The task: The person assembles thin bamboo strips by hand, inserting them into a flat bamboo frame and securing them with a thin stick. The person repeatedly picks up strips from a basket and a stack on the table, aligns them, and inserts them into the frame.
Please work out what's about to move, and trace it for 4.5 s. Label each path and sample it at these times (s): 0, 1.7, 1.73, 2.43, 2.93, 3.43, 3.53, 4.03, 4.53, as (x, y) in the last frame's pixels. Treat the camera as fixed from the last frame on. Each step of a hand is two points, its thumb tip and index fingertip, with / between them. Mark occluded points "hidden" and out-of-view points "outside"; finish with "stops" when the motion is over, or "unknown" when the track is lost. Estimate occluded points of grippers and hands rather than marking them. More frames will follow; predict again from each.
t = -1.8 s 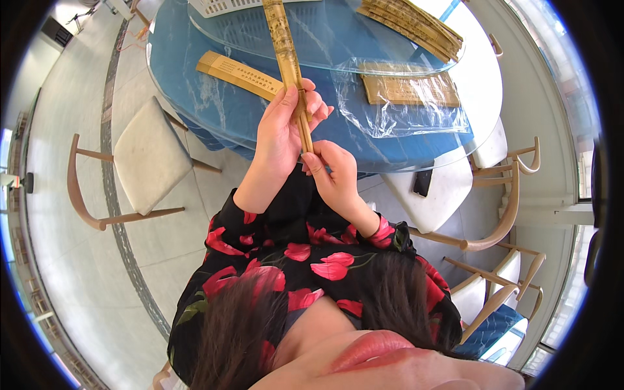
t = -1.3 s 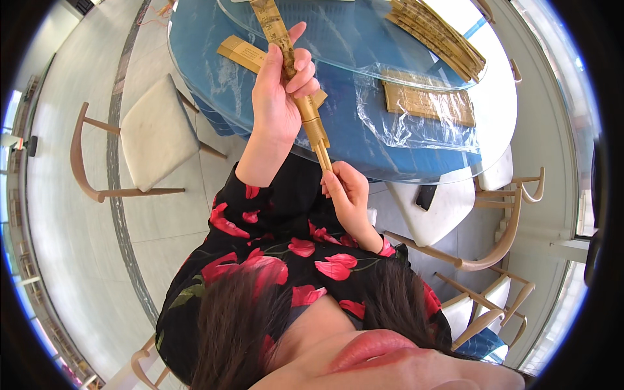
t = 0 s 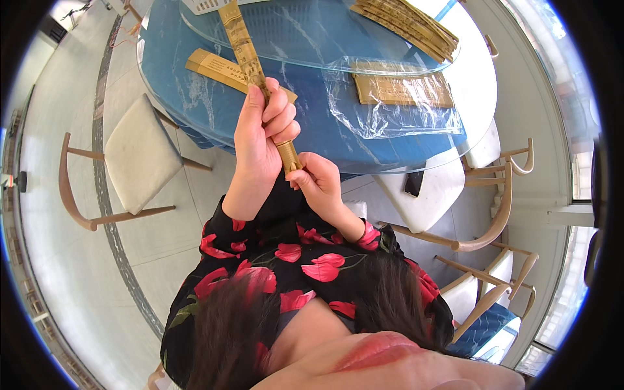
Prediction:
printed brown paper chopstick sleeve: (234, 73) (248, 83) (249, 83) (245, 73) (258, 66) (261, 65) (260, 66) (260, 73) (277, 59)
left hand: (248, 84)/(275, 86) (259, 85)/(262, 78) (259, 85)/(262, 78) (267, 81)/(270, 76) (281, 77)/(296, 63) (295, 83)/(300, 65) (296, 84)/(301, 65) (276, 79)/(291, 59) (291, 80)/(301, 45)
right hand: (286, 170)/(292, 174) (288, 99)/(295, 83) (289, 100)/(295, 83) (298, 83)/(298, 80) (302, 76)/(303, 80) (306, 75)/(308, 76) (305, 75)/(304, 75) (308, 74)/(308, 76) (322, 63)/(323, 60)

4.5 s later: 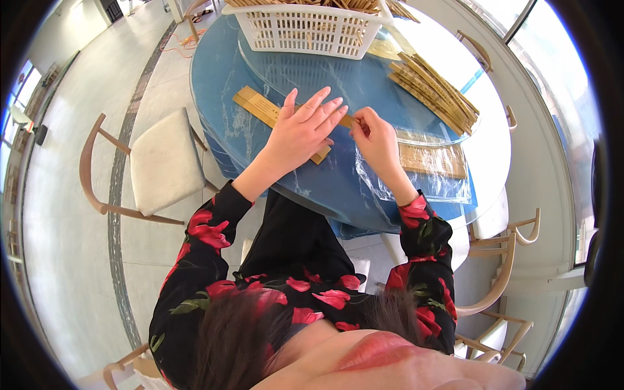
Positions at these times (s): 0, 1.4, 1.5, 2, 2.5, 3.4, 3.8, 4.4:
printed brown paper chopstick sleeve: (317, 112) (313, 121) (311, 120) (310, 121) (311, 122) (309, 125) (295, 128) (300, 129)
left hand: (325, 134)/(340, 104) (337, 127)/(344, 122) (335, 124)/(342, 121) (342, 124)/(344, 120) (345, 136)/(353, 122) (350, 141)/(358, 123) (349, 139)/(350, 124) (352, 140)/(351, 124)
right hand: (355, 123)/(356, 120) (356, 130)/(358, 130) (356, 131)/(358, 129) (356, 127)/(353, 129) (352, 130)/(352, 132) (363, 132)/(356, 129) (362, 130)/(354, 125) (383, 18)/(384, 11)

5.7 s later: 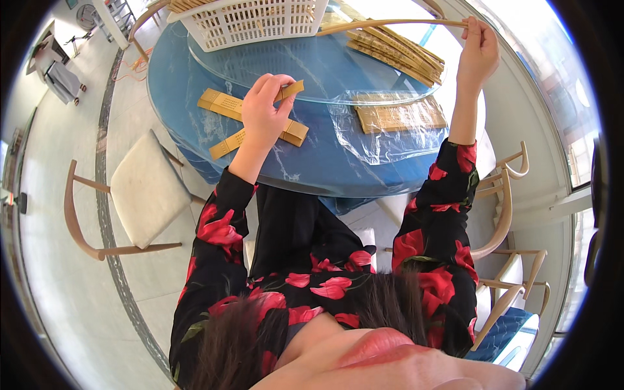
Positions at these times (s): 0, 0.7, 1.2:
printed brown paper chopstick sleeve: (255, 124) (301, 114) (278, 82)
pair of bamboo chopsticks: (395, 21) (374, 77) (372, 52)
left hand: (298, 92)/(293, 84) (348, 100)/(342, 92) (337, 82)/(321, 61)
right hand: (468, 19)/(460, 18) (409, 53)/(393, 55) (395, 62)/(402, 65)

